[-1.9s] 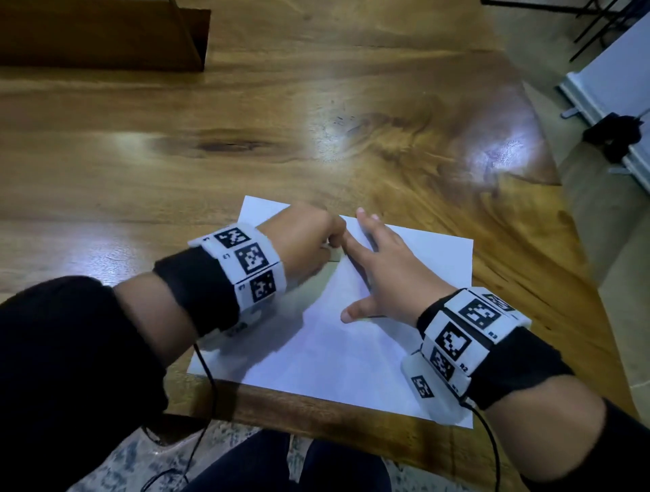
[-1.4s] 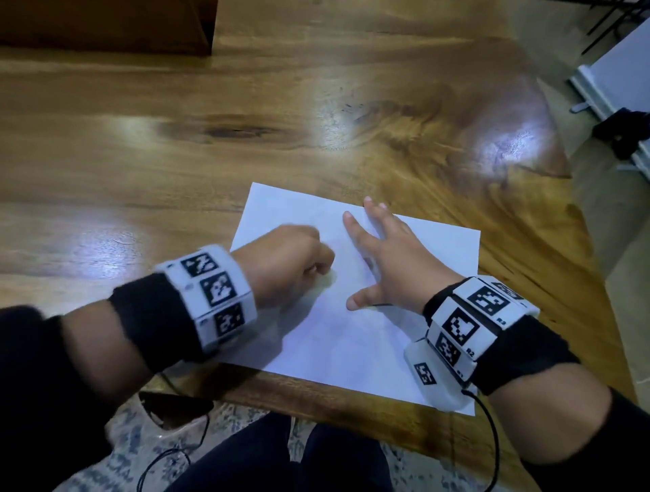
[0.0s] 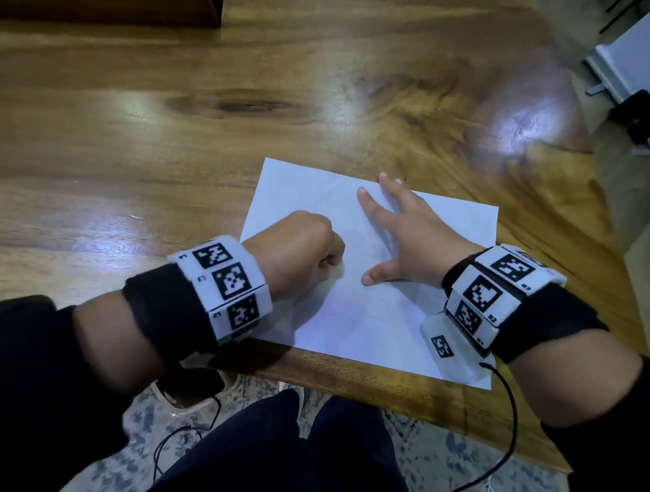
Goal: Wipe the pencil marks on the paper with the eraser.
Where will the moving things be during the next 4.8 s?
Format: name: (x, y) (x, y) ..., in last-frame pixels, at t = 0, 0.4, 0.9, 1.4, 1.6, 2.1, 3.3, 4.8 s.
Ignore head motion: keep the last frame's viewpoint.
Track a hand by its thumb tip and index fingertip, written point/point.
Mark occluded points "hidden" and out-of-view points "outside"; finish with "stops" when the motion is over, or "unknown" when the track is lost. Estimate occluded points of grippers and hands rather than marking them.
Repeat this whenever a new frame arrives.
small white eraser: (335, 271) (327, 266) (345, 259) (343, 284) (342, 312) (342, 314) (366, 277) (364, 242)
left hand: (344, 261)/(335, 264) (343, 263)/(341, 251) (354, 251)/(354, 244) (350, 278)/(339, 282) (344, 305)/(335, 308) (341, 311)/(336, 313) (361, 273)/(361, 273) (365, 230)/(367, 230)
right hand: (357, 283)/(359, 185) (358, 282)/(360, 184) (357, 282)/(361, 190) (356, 281)/(361, 189) (356, 279)/(362, 187) (380, 275)/(385, 182) (373, 278)/(386, 184) (374, 281)/(386, 185)

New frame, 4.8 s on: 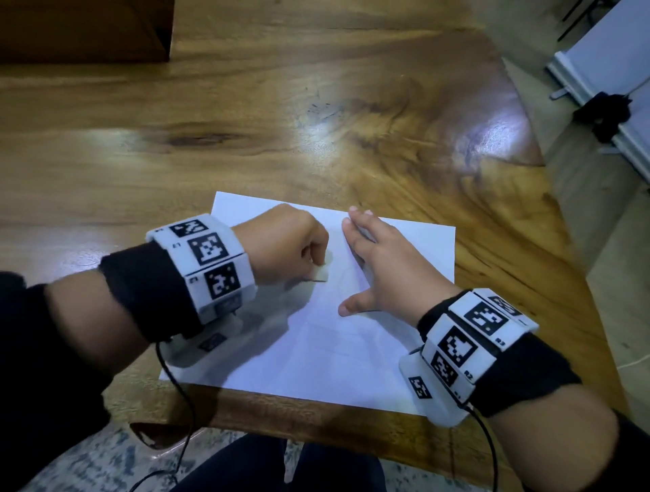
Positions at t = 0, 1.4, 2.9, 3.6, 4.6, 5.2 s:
small white eraser: (320, 273) (325, 295) (327, 288) (339, 221) (326, 260) (337, 271)
left hand: (320, 261)/(323, 260) (329, 286)/(327, 286) (328, 277)/(337, 274) (340, 216)/(343, 208) (328, 252)/(332, 247) (343, 263)/(345, 261)
right hand: (333, 313)/(341, 212) (343, 327)/(350, 217) stops

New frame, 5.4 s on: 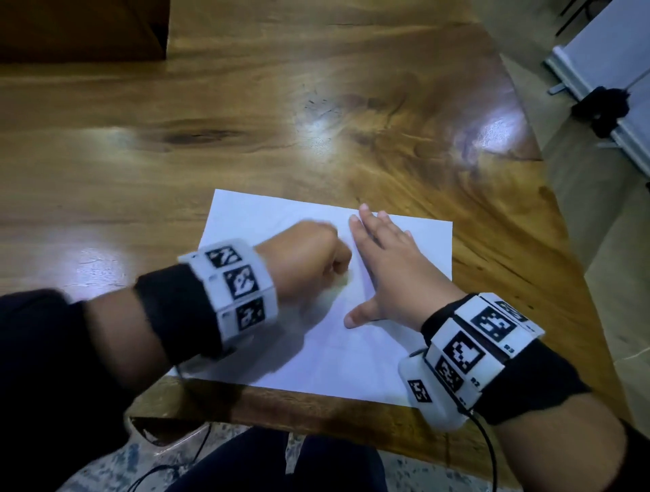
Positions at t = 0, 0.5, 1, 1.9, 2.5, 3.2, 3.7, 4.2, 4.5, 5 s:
small white eraser: (339, 278) (318, 335) (310, 350) (276, 254) (289, 335) (296, 270) (293, 282) (273, 283) (279, 275) (312, 285)
white sheet of paper: (322, 293) (323, 292) (324, 292) (308, 275) (310, 273) (311, 275) (312, 273) (311, 274) (303, 271) (303, 271)
left hand: (342, 268)/(339, 270) (331, 334)/(313, 338) (314, 341)/(318, 344) (277, 248)/(281, 248) (287, 342)/(280, 343) (298, 265)/(295, 267) (304, 277)/(297, 281) (281, 281)/(282, 270) (286, 272)/(290, 260) (318, 275)/(312, 280)
right hand: (341, 325)/(350, 211) (340, 325)/(351, 213) (340, 326)/(351, 214) (341, 312)/(359, 209) (333, 326)/(341, 211) (332, 325)/(340, 211) (331, 327)/(336, 213) (329, 330)/(338, 216) (321, 330)/(319, 223) (320, 331)/(318, 224)

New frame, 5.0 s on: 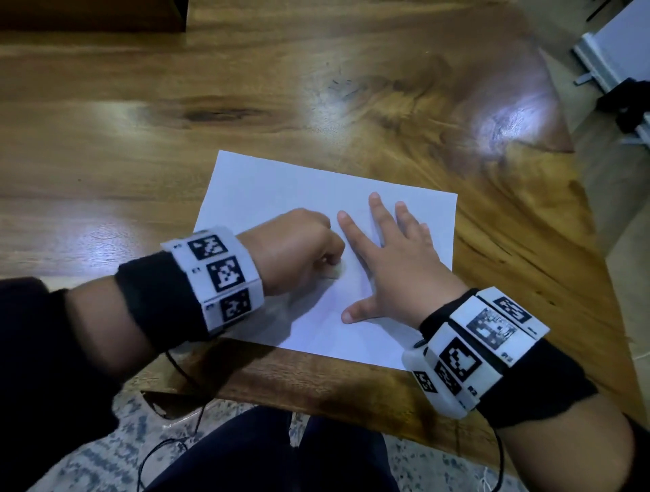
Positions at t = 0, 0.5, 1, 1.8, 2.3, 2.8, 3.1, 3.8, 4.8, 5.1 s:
small white eraser: (331, 271) (318, 280) (304, 314) (313, 288) (340, 272) (324, 313) (338, 288) (342, 274) (301, 315) (299, 316)
left hand: (338, 261)/(331, 265) (325, 273)/(319, 274) (311, 311)/(303, 312) (321, 281)/(324, 280) (344, 262)/(340, 264) (337, 308)/(323, 309) (329, 278)/(327, 281) (339, 265)/(342, 267) (308, 315)/(300, 318) (309, 312)/(303, 309)
right hand: (336, 317)/(338, 209) (338, 318)/(339, 210) (337, 319)/(340, 210) (333, 342)/(348, 214) (335, 341)/(348, 215) (334, 342)/(348, 214) (335, 341)/(349, 214) (334, 343)/(348, 214) (333, 342)/(347, 214) (351, 337)/(369, 215)

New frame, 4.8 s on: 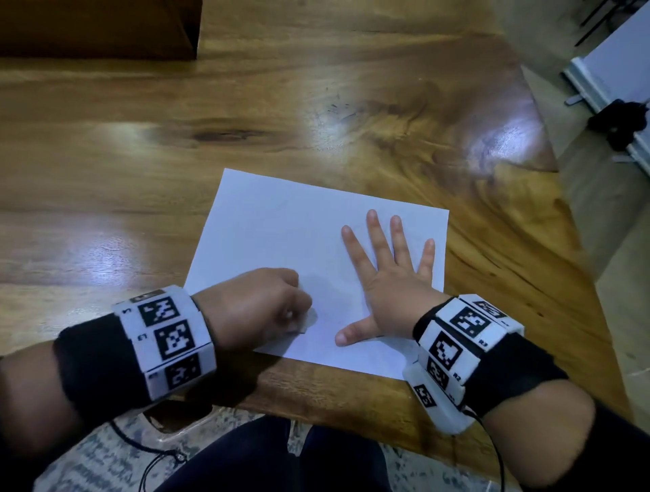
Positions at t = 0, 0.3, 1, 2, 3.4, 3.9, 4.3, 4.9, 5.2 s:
small white eraser: (300, 325) (298, 325) (346, 287) (303, 333) (332, 265) (345, 247) (340, 244) (340, 234) (351, 239)
left hand: (306, 324)/(298, 327) (307, 322)/(302, 319) (354, 279)/(347, 279) (306, 323)/(311, 327) (331, 264)/(338, 258) (349, 237)/(350, 235) (344, 236)/(346, 234) (349, 233)/(345, 223) (354, 233)/(354, 229)
right hand: (330, 351)/(344, 228) (347, 346)/(365, 229) (339, 350)/(365, 228) (340, 352)/(367, 229) (341, 327)/(366, 221) (347, 308)/(375, 207) (347, 307)/(371, 206) (348, 311)/(370, 208) (349, 312)/(371, 208)

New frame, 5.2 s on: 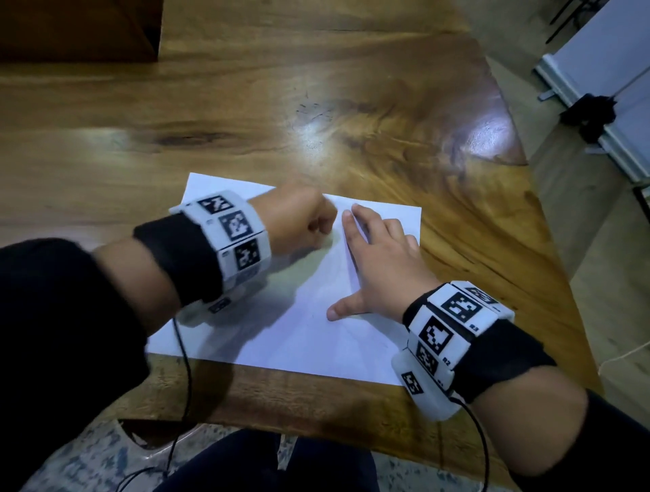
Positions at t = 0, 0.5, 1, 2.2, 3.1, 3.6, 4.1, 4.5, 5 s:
small white eraser: (323, 241) (320, 264) (325, 241) (327, 210) (322, 293) (337, 266) (340, 242) (309, 233) (320, 289)
left hand: (326, 234)/(326, 231) (324, 252)/(324, 250) (328, 237)/(327, 235) (333, 206)/(333, 199) (317, 286)/(315, 286) (333, 257)/(335, 259) (340, 236)/(339, 235) (308, 232)/(315, 223) (322, 281)/(321, 279)
right hand: (323, 316)/(343, 208) (322, 316)/(340, 208) (323, 316)/(341, 209) (338, 311)/(347, 209) stops

